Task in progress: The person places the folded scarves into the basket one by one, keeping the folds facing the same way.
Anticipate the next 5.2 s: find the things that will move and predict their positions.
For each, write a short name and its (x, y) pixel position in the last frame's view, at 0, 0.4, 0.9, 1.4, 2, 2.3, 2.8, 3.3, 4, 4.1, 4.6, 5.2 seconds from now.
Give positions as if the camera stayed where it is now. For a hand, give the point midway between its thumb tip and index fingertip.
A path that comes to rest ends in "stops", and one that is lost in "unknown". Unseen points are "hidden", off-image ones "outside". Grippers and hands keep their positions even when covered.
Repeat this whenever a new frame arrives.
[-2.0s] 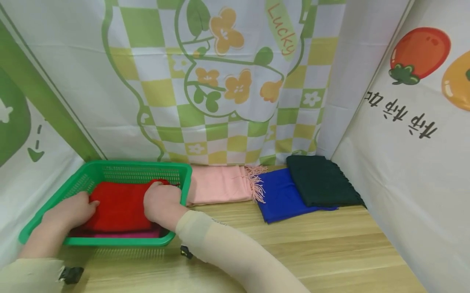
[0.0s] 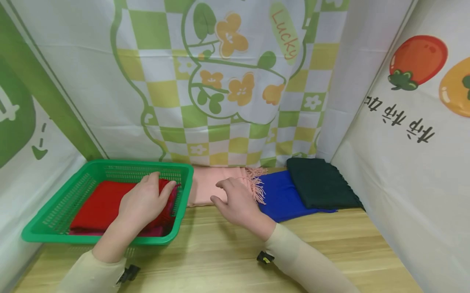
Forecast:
left hand: (162, 178) (169, 173) (182, 172) (193, 172) (207, 175) (212, 176) (223, 177) (235, 181) (244, 182) (246, 182) (258, 186) (270, 188)
right hand: (209, 190) (221, 190) (239, 187) (256, 184) (274, 181) (283, 181) (293, 182) (302, 181) (313, 181) (314, 181) (319, 183) (323, 186)

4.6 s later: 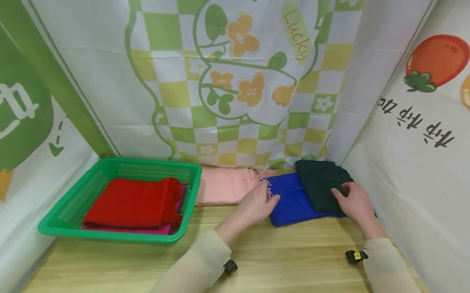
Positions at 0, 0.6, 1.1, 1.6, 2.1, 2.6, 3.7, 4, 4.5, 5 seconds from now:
left hand: (266, 187) (278, 190) (287, 191) (290, 192) (291, 192) (295, 192) (304, 194) stops
right hand: (329, 186) (332, 189) (334, 190) (334, 191) (337, 187) stops

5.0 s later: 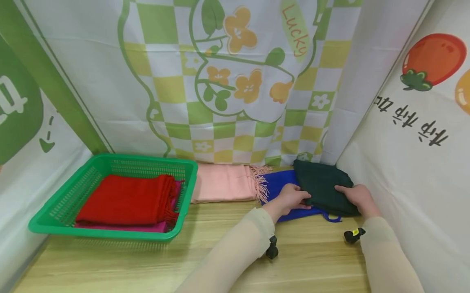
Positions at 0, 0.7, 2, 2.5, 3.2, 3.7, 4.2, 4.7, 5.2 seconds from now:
dark green folded scarf: (326, 187) (326, 190) (327, 190) (323, 189) (304, 187) (296, 188) (288, 187) (283, 187) (277, 187)
left hand: (300, 194) (295, 194) (296, 185) (294, 180) (275, 179) (265, 181) (257, 181) (250, 179) (244, 179)
right hand: (336, 187) (339, 188) (340, 182) (337, 177) (316, 175) (306, 178) (298, 179) (292, 176) (285, 176)

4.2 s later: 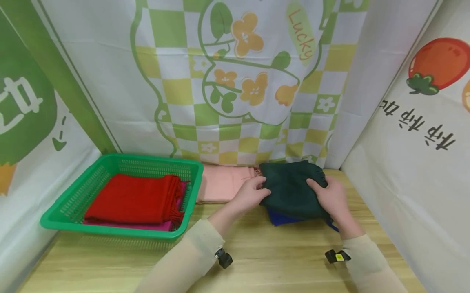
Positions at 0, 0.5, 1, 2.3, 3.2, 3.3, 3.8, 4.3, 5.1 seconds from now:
dark green folded scarf: (293, 189) (287, 188) (281, 188) (248, 188) (221, 188) (218, 188) (202, 188) (190, 186) (161, 188)
left hand: (261, 182) (255, 180) (248, 180) (219, 181) (190, 179) (187, 180) (171, 179) (160, 177) (130, 178)
right hand: (303, 181) (297, 178) (290, 178) (262, 180) (239, 183) (236, 184) (219, 185) (209, 182) (179, 185)

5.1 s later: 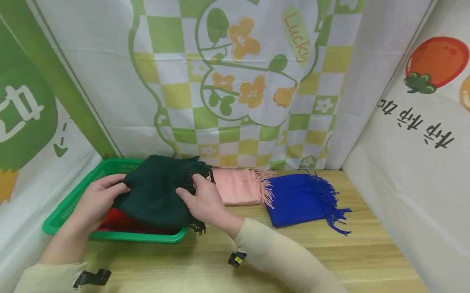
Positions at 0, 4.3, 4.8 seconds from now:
dark green folded scarf: (161, 191) (137, 201) (137, 201)
left hand: (131, 182) (97, 206) unknown
right hand: (179, 188) (154, 201) (156, 205)

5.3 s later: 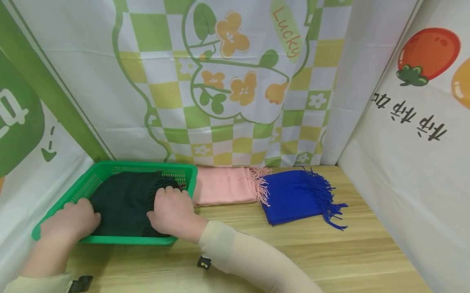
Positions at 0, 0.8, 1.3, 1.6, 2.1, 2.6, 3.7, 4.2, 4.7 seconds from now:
dark green folded scarf: (126, 203) (115, 206) stops
left hand: (90, 208) (128, 187) (151, 180) (162, 180) (179, 180) (197, 183) (229, 188) (239, 194) (245, 197)
right hand: (153, 207) (169, 194) (189, 191) (200, 189) (215, 188) (231, 186) (262, 184) (280, 182) (293, 181)

